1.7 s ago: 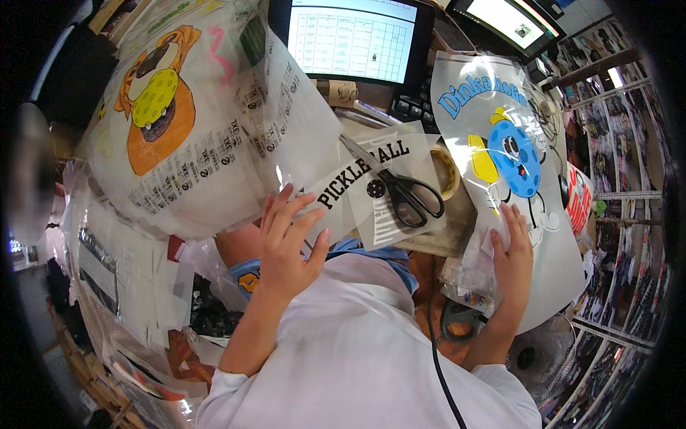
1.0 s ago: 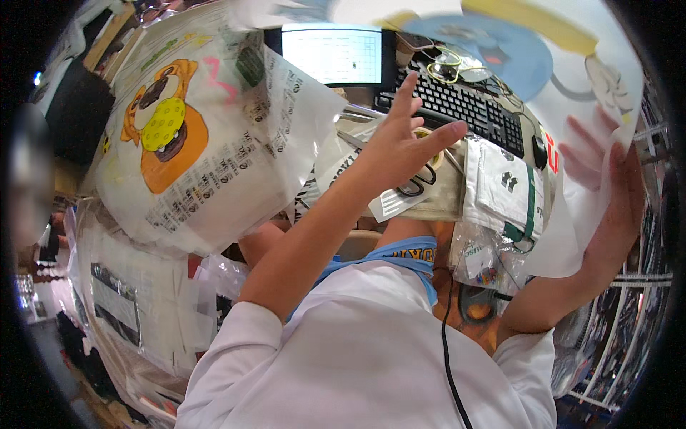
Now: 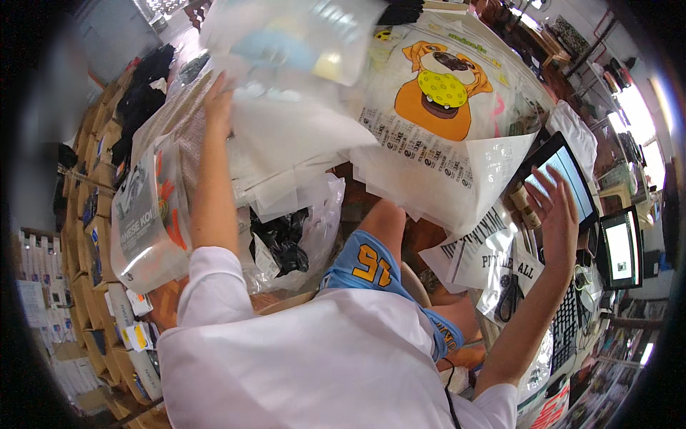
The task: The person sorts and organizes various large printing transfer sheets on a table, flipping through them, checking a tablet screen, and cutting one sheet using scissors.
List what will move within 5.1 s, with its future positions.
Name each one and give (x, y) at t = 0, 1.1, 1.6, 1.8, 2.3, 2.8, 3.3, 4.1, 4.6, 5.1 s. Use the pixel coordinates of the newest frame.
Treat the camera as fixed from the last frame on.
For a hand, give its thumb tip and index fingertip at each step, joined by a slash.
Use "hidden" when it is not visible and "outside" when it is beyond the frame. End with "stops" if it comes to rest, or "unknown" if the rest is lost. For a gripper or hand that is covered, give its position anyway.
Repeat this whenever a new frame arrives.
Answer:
blue cartoon pickleball transfer sheet: (281, 59) (263, 98) stops
orange dog transfer sheet: (442, 89) (442, 89) (442, 89) (442, 89) (442, 89) (442, 89) (439, 88) (392, 70) (441, 86) (440, 86)
left hand: (229, 92)/(224, 76) (295, 127)/(292, 111) (336, 180)/(333, 162) (350, 192)/(350, 173) (394, 146)/(374, 114) (461, 220)/(466, 171) (470, 221)/(478, 199) (383, 90)/(384, 66) (464, 179)/(469, 154) (443, 179)/(449, 151)
right hand: (562, 182)/(547, 167) (545, 242)/(558, 225) (548, 238)/(558, 218) (551, 235)/(561, 214) (534, 292)/(546, 276) (499, 298)/(512, 280) (494, 295)/(509, 277) (481, 271)/(494, 252) (458, 228)/(486, 210) (490, 170)/(498, 175)

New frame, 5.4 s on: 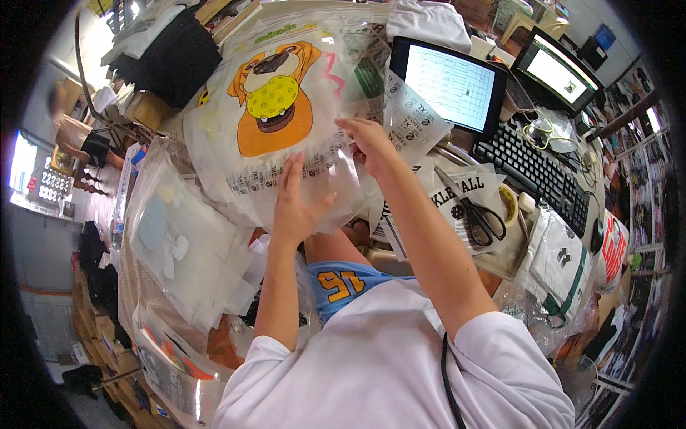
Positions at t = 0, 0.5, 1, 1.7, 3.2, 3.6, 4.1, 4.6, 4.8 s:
orange dog transfer sheet: (273, 99) (259, 104) (264, 101) hidden hidden hidden hidden hidden hidden
light blue tennis transfer sheet: hidden hidden hidden (250, 68) (195, 106) (209, 102) (215, 106) (214, 100) (202, 108)
left hand: (331, 194)/(299, 154) (287, 175)/(261, 150) (291, 175)/(273, 159) (246, 200)/(229, 189) (199, 220)/(191, 216) (190, 221)/(193, 218) (191, 216)/(194, 214) (192, 216)/(195, 216) (196, 222)/(193, 216)
right hand: (336, 122)/(341, 127) (258, 124)/(268, 119) (349, 175)/(367, 139) (203, 170)/(207, 139) (267, 99)/(257, 78) (299, 79)/(301, 70) (281, 82)/(287, 75) (268, 71)/(272, 69) (270, 48)/(273, 44)

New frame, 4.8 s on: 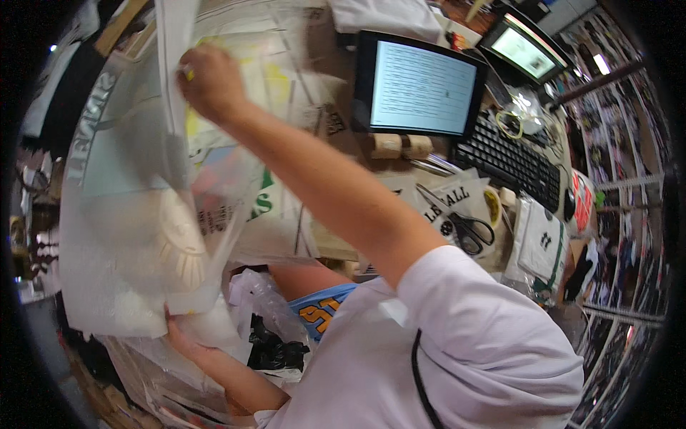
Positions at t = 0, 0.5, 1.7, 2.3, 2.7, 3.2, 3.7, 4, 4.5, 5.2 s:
light blue tennis transfer sheet: (123, 166) (147, 153) (148, 153) (127, 191) (123, 194) (139, 185) (137, 188) (113, 215) (76, 128) (58, 202)
small floral racket transfer sheet: hidden (337, 40) (163, 107) (123, 168) (84, 325) (130, 350) stops
left hand: (168, 308)/(160, 295) (175, 297)/(164, 291) (186, 287)/(180, 279) (194, 276)/(187, 267) (200, 268)/(192, 257) (197, 276)/(188, 262) (128, 276)/(107, 287) (83, 243)/(44, 253) unknown
right hand: (187, 69)/(191, 62) (324, 91)/(343, 68) (208, 115)/(183, 93) unknown

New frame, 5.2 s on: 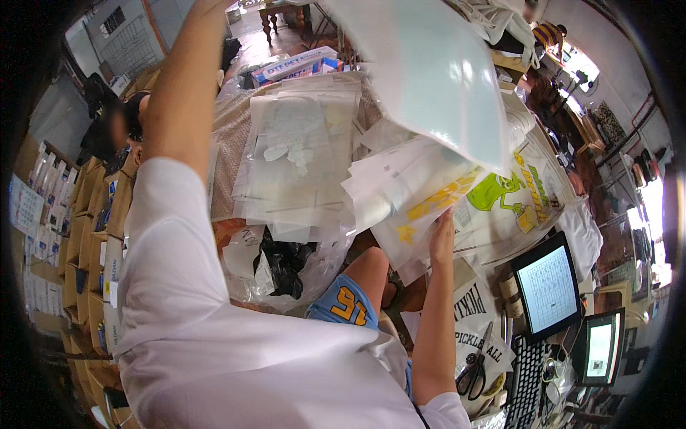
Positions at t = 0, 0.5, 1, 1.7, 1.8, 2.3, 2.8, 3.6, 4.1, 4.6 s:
orange dog transfer sheet: hidden (455, 166) (470, 172) (455, 163) (460, 166) (465, 170) stops
light blue tennis transfer sheet: (423, 70) (312, 123) (286, 103) (288, 134) (298, 136) (294, 142) (291, 142) (288, 144) (291, 140) (291, 140)
black-handled scissors: (476, 366) (476, 366) (476, 366) (476, 366) (476, 366) (474, 371) (487, 387) (489, 285) (508, 310) (468, 305)
small translucent text transfer: hidden hidden hidden hidden hidden hidden hidden (460, 179) (456, 202) (403, 316)
left hand: outside (191, 111)/(185, 104) (179, 133)/(173, 122) (263, 208)/(273, 206) (266, 206)/(275, 205) (282, 211)/(278, 202) (242, 208)/(230, 191) (226, 207)/(231, 199) (446, 234)/(454, 207) (387, 315)/(396, 309)
right hand: (446, 208)/(445, 201) (461, 215)/(459, 211) (474, 217)/(456, 207) (498, 263)/(467, 240) (499, 277)/(473, 257) (468, 389)/(483, 382) (487, 387)/(494, 388) (477, 287)/(490, 282) (493, 312)/(511, 305) (447, 329)/(476, 315)

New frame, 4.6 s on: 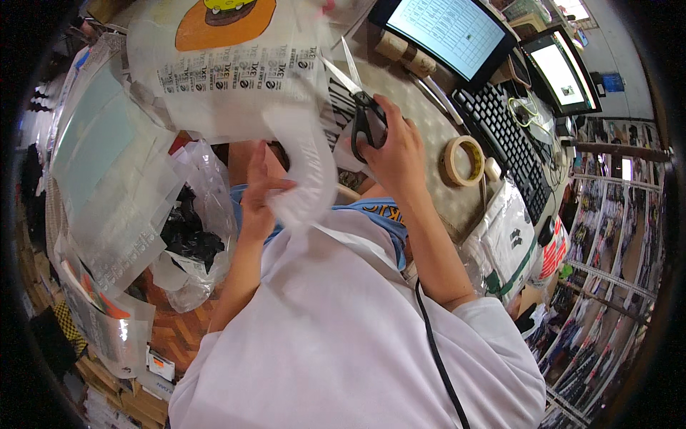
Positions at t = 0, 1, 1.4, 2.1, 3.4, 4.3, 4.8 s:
light blue tennis transfer sheet: (99, 145) (99, 145) (99, 145) (99, 145) (121, 166) (104, 163) (102, 167)
black-handled scissors: (361, 100) (563, 146) (594, 170) (564, 149) (168, 163) (137, 172) (122, 186)
small translucent text transfer: (303, 172) (519, 135) (502, 125) stops
left hand: (287, 187)/(287, 172) (487, 156)/(503, 140) (232, 134)/(234, 121) (170, 158)/(161, 150) (126, 236)/(118, 220) (119, 219)/(112, 215) (130, 224)/(119, 215)
right hand: (362, 143)/(380, 102) (551, 150)/(565, 152) (593, 162)/(596, 153) (549, 154)/(556, 137) (147, 171)/(163, 175) (119, 194)/(128, 187) (106, 210)/(116, 201)

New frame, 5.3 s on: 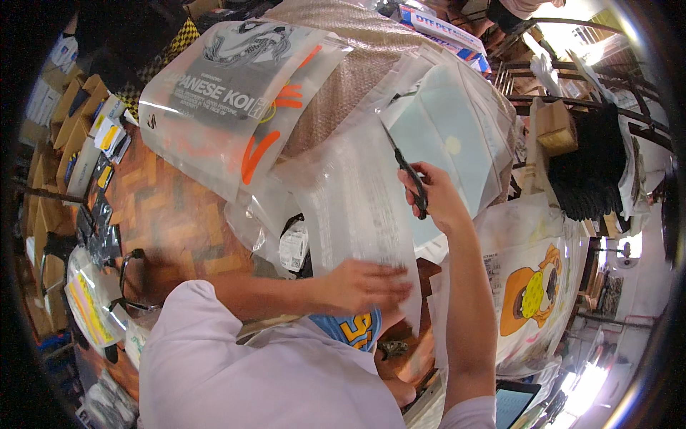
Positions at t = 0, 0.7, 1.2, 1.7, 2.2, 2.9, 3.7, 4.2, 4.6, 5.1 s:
orange dog transfer sheet: (533, 294) (533, 294) (533, 294) (533, 294) (533, 294) (533, 294) (533, 294) (532, 292) (549, 265) (536, 302)
black-handled scissors: (406, 167) (543, 317) outside (458, 427) outside stops
translucent size-label film strip: (359, 209) outside hidden hidden hidden hidden hidden hidden hidden hidden
left hand: (383, 305)/(402, 298) (205, 74)/(206, 63) (249, 34)/(247, 20) (558, 241)/(581, 216) (474, 330)/(486, 311) (405, 348)/(414, 344) (470, 352)/(491, 344) (485, 341)/(512, 321) (559, 282)/(549, 277) (511, 342)/(513, 332)
right hand: (400, 172)/(401, 176) (528, 317)/(526, 304) (446, 424)/(456, 420) (431, 421)/(442, 417) (472, 424)/(486, 425) (497, 413)/(505, 414) (476, 422)/(483, 428) (434, 409)/(446, 405) (447, 416)/(456, 413) (483, 385)/(484, 368)

